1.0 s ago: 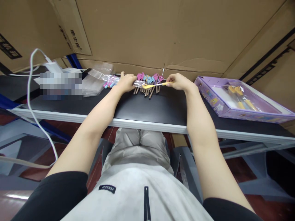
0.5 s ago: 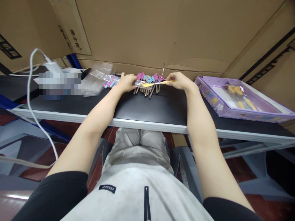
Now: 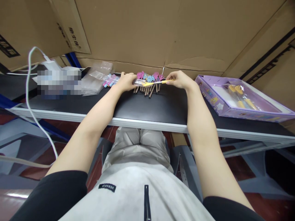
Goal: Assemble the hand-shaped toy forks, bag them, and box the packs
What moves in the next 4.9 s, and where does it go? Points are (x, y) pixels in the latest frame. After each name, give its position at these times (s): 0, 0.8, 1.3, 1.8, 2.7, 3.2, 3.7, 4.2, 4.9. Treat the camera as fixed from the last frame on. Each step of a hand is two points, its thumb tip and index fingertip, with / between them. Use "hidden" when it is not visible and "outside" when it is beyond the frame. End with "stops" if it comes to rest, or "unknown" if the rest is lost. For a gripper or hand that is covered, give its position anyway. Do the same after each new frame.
yellow hand-shaped toy fork: (158, 83) (149, 83) (143, 84) (141, 83) (133, 83) (132, 83) (135, 84) (138, 85) (146, 79)
clear plastic bag: (116, 79) (120, 80) (123, 81) (124, 81) (129, 83) (130, 83) (133, 83) (138, 85) (147, 78)
left hand: (136, 86)/(136, 83) (139, 86)/(139, 84) (139, 85)/(139, 85) (138, 85)/(139, 85) (139, 85)/(141, 86) (140, 86)/(143, 86) (145, 87)/(147, 89) (145, 85)/(148, 85) (143, 79)/(145, 76)
right hand: (159, 83)/(164, 80) (153, 86)/(155, 84) (149, 88)/(152, 85) (148, 85)/(154, 85) (143, 85)/(149, 88) (151, 83)/(153, 85) (142, 89)/(149, 90) (141, 91)/(148, 90) (139, 84)/(144, 82)

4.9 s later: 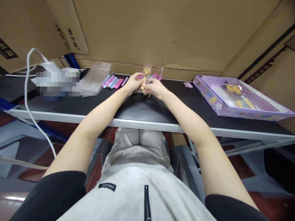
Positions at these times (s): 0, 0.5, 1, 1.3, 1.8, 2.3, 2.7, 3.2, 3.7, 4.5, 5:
yellow hand-shaped toy fork: (145, 80) (141, 84) (138, 85) (138, 86) (138, 86) (138, 85) (137, 85) stops
clear plastic bag: (146, 79) (141, 84) (138, 87) stops
small purple label card: (188, 85) (188, 85) (188, 85) (188, 85) (188, 85) (188, 85) (188, 85) (187, 85) (187, 84) (189, 74) (174, 70)
left hand: (142, 80)/(144, 76) (136, 87)/(142, 79) (135, 87)/(138, 82) (135, 87)/(137, 82) (134, 89)/(136, 83) (133, 89)/(136, 85) (135, 86)/(136, 86) (135, 87)/(136, 86) (135, 87)/(136, 87) (135, 87)/(137, 84) (133, 89)/(137, 83)
right hand: (138, 85)/(143, 82) (145, 84)/(149, 85) (160, 84)/(161, 83) (164, 84)/(163, 83) (163, 85)/(163, 85) (163, 86)/(163, 86) unknown

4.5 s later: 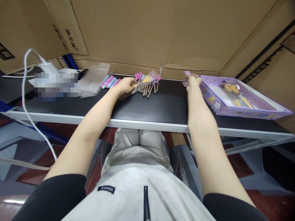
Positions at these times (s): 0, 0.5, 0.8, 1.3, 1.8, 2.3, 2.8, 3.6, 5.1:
yellow hand-shaped toy fork: (136, 85) (134, 86) (134, 87) (133, 87) (133, 87) (132, 88) (131, 89) (128, 89) (127, 91)
clear plastic bag: (136, 86) (135, 87) (135, 87) (134, 87) (134, 88) (133, 88) (132, 89) (127, 90) (126, 91)
small purple label card: (187, 74) (173, 70) (164, 72) (154, 78) (158, 78) (158, 79) (162, 76) (156, 79) (155, 83)
left hand: (134, 87)/(136, 84) (132, 89)/(135, 83) (131, 90)/(135, 84) (130, 91)/(135, 84) (129, 91)/(135, 85) (127, 92)/(135, 85) (137, 87)/(143, 80) (153, 85)/(152, 79) (156, 90)/(153, 83)
right hand: (185, 78)/(188, 73) (172, 72)/(174, 69) (165, 73)/(165, 70) (156, 79)/(159, 80) (160, 80)/(162, 79) (161, 80)/(161, 79) (162, 79)/(166, 75) (158, 81)/(158, 78) (154, 83)/(156, 82)

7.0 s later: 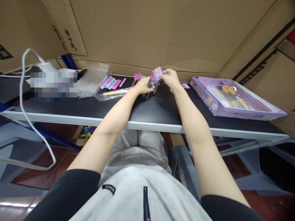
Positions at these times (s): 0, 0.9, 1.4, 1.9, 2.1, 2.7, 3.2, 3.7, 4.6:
clear plastic bag: (124, 92) (124, 92) (124, 92) (124, 92) (124, 92) (124, 91) (124, 92) (124, 92) (131, 91)
small purple label card: (157, 74) (156, 81) (154, 82) (153, 82) (152, 82) (152, 82) (150, 84) (150, 82) (152, 84)
left hand: (152, 90)/(152, 83) (152, 91)/(152, 83) (152, 91)/(153, 83) (152, 90)/(152, 82) (152, 90)/(152, 83) (152, 90)/(151, 82) (151, 89)/(150, 84) (152, 89)/(151, 79) (132, 92)/(129, 87)
right hand: (157, 77)/(160, 74) (155, 84)/(156, 81) (153, 85)/(158, 82) (155, 81)/(158, 80) (154, 82)/(156, 82) (154, 82)/(157, 82) (152, 83)/(152, 84) (150, 78)/(150, 75) (154, 82)/(155, 83)

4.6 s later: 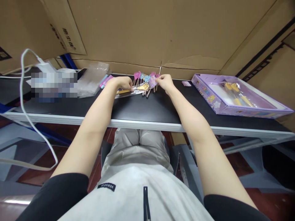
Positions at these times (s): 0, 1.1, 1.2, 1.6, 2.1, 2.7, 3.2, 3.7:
yellow hand-shaped toy fork: (129, 90) (129, 76) (128, 75) (124, 76) (127, 74) (129, 75) (131, 77) (134, 78)
clear plastic bag: (131, 90) (125, 72) (124, 72) (122, 73) (124, 72) (125, 73) (127, 75) (131, 76)
small purple label card: (153, 82) (102, 60) (101, 58) (98, 65) (99, 65) (101, 64) (105, 67) (112, 65)
left hand: (132, 91)/(129, 86) (129, 67)/(124, 69) (130, 66)/(125, 69) (115, 70)/(114, 68) (118, 69)/(117, 65) (112, 62)/(116, 65) (114, 64)/(120, 68) (121, 63)/(128, 67)
right hand: (155, 81)/(156, 81) (141, 86)/(142, 84) (143, 86)/(143, 85) (144, 83)/(144, 81) (143, 81)/(145, 80) (145, 83)/(148, 83) (144, 85)/(146, 81) (139, 88)/(136, 78)

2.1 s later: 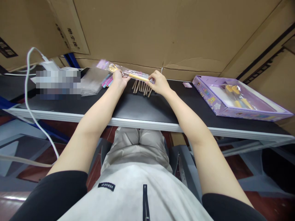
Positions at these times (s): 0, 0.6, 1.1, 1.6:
yellow hand-shaped toy fork: (129, 74) (132, 75) (133, 77) (136, 78)
clear plastic bag: (127, 72) (128, 73) (130, 75) (133, 76)
small purple label card: (103, 64) (105, 64) (108, 66) (116, 65)
left hand: (121, 69)/(120, 65) (115, 62)/(119, 65) (117, 64)/(123, 68) (124, 63)/(131, 67)
right hand: (145, 81)/(147, 81) (147, 84)/(150, 83) (146, 86)/(148, 82) (141, 88)/(138, 78)

